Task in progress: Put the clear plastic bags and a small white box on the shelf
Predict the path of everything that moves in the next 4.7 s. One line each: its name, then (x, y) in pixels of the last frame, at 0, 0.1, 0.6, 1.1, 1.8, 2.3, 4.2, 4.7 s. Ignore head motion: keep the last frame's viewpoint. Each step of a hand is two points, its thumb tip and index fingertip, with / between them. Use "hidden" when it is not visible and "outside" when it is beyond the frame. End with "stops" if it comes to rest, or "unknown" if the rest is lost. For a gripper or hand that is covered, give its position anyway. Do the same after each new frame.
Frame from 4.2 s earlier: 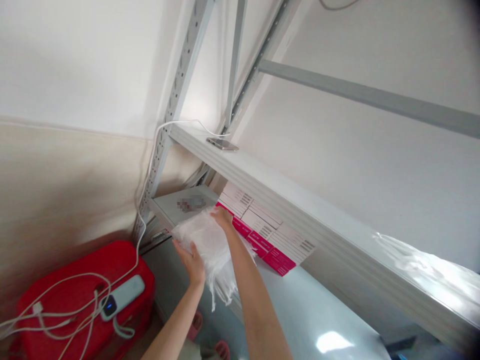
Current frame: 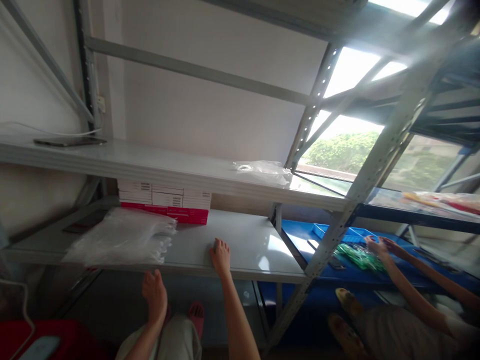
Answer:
left hand: (158, 272)/(158, 268) (176, 276)/(177, 269) (202, 241)/(202, 246) stops

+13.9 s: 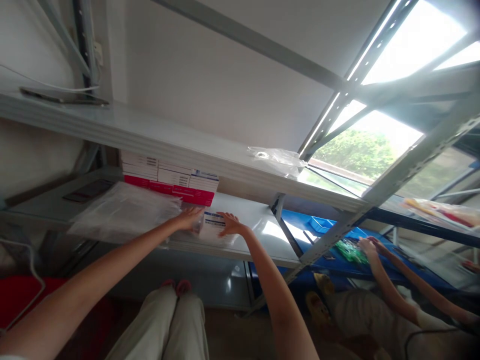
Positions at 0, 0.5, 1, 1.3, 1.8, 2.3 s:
left hand: (194, 232)/(206, 210) (197, 223)/(197, 224) (203, 214)/(201, 218) (206, 222)/(200, 224) (195, 224)/(199, 220) (190, 205)/(189, 210)
right hand: (220, 239)/(217, 212) (232, 229)/(237, 229) (233, 233)/(239, 240) (237, 227)/(238, 230) (230, 206)/(227, 211) (241, 211)/(233, 210)

